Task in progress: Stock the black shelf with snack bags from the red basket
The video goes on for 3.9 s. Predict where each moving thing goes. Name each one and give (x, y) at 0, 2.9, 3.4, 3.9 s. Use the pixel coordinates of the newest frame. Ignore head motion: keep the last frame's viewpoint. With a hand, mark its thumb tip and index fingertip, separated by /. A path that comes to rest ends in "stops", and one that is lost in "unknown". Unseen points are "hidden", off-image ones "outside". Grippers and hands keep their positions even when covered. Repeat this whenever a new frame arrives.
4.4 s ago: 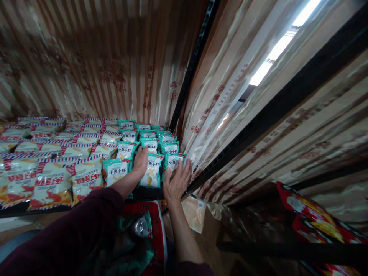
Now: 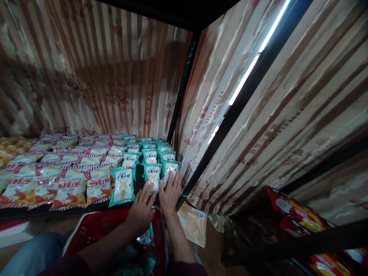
teal and white snack bag: hidden (113, 235) (104, 241) (110, 253)
left hand: (152, 208)/(156, 192) (103, 246)/(111, 244) (97, 246)/(104, 244) (90, 255)/(92, 235)

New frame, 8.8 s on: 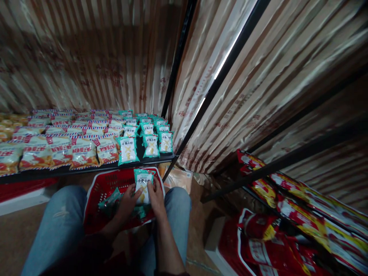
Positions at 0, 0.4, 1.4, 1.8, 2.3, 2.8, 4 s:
teal and white snack bag: (144, 186) (150, 179) (153, 150) (153, 149) (152, 148) (152, 145) (157, 146)
left hand: (144, 188)/(140, 185) (149, 183)/(145, 179) (152, 153)/(150, 149) (154, 151)/(151, 147) (153, 148)/(150, 143) (152, 147)/(144, 141) (157, 146)/(148, 142)
right hand: (149, 183)/(151, 177) (156, 178)/(153, 176) (160, 150)/(160, 149) (159, 150)/(160, 149) (157, 149)/(159, 144) (156, 149)/(160, 141) (166, 148)/(169, 141)

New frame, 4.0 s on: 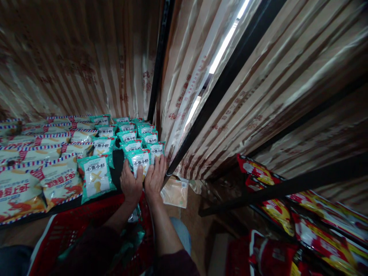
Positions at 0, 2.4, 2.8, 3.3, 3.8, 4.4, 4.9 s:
teal and white snack bag: (140, 165) (136, 161) (136, 163) (134, 163) (132, 162) (132, 162) (136, 161)
right hand: (152, 167)/(156, 157) (139, 167)/(146, 154) (145, 173)/(148, 164) (141, 175)/(140, 168) (143, 173)/(141, 167) (150, 170)/(149, 163) (153, 172)/(151, 165)

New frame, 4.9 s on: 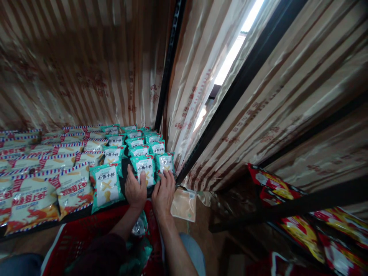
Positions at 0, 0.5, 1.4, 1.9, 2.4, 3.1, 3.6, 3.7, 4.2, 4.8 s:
teal and white snack bag: (107, 186) (107, 186) (107, 186) (106, 179) (108, 178) (110, 178) (115, 177) (115, 176) (116, 176) (120, 174)
left hand: (142, 171)/(129, 164) (142, 176)/(132, 165) (132, 194)/(129, 177) (105, 195)/(101, 180) (107, 193)/(106, 179) (112, 188)/(106, 173) (114, 177)/(100, 165) (115, 176)/(100, 165) (117, 172)/(100, 162) (118, 171)/(104, 160)
right hand: (161, 181)/(159, 174) (155, 181)/(156, 171) (149, 190)/(148, 178) (115, 193)/(115, 179) (115, 186)/(115, 174) (117, 156)/(125, 150) (119, 152)/(127, 144) (117, 151)/(125, 142) (112, 146)/(114, 138) (106, 135)/(111, 136)

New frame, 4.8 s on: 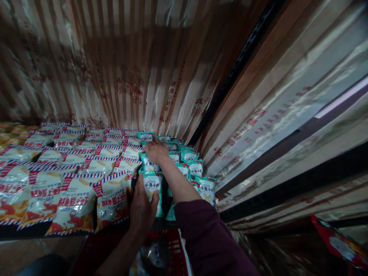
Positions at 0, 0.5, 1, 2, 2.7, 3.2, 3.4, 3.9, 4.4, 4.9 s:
teal and white snack bag: (152, 192) (153, 188) (153, 188) (152, 183) (154, 181) (153, 181) (154, 182) (149, 180) stops
left hand: (154, 190)/(140, 174) (154, 188)/(143, 173) (153, 187)/(142, 172) (155, 184)/(142, 168) (158, 183)/(148, 165) (157, 182)/(150, 166) (158, 183)/(151, 168) (159, 205)/(158, 187) (156, 226)/(156, 205) (139, 264)/(148, 243)
right hand: (144, 145)/(147, 146) (151, 136)/(147, 131) (147, 133)/(145, 134) (154, 136)/(151, 136) (153, 137)/(152, 140) (154, 135)/(153, 136) (156, 131)/(155, 132) (160, 178)/(152, 174) outside/(152, 265) (154, 272)/(147, 260)

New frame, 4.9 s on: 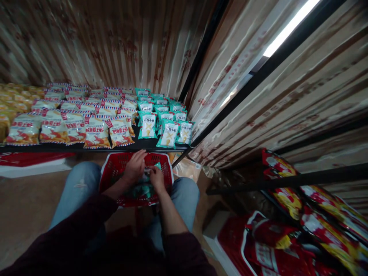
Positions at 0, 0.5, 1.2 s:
left hand: (142, 160)/(147, 154) (140, 188)/(137, 189) (134, 176)/(133, 175)
right hand: (153, 171)/(149, 168) (147, 186)/(147, 182) (143, 177)/(140, 178)

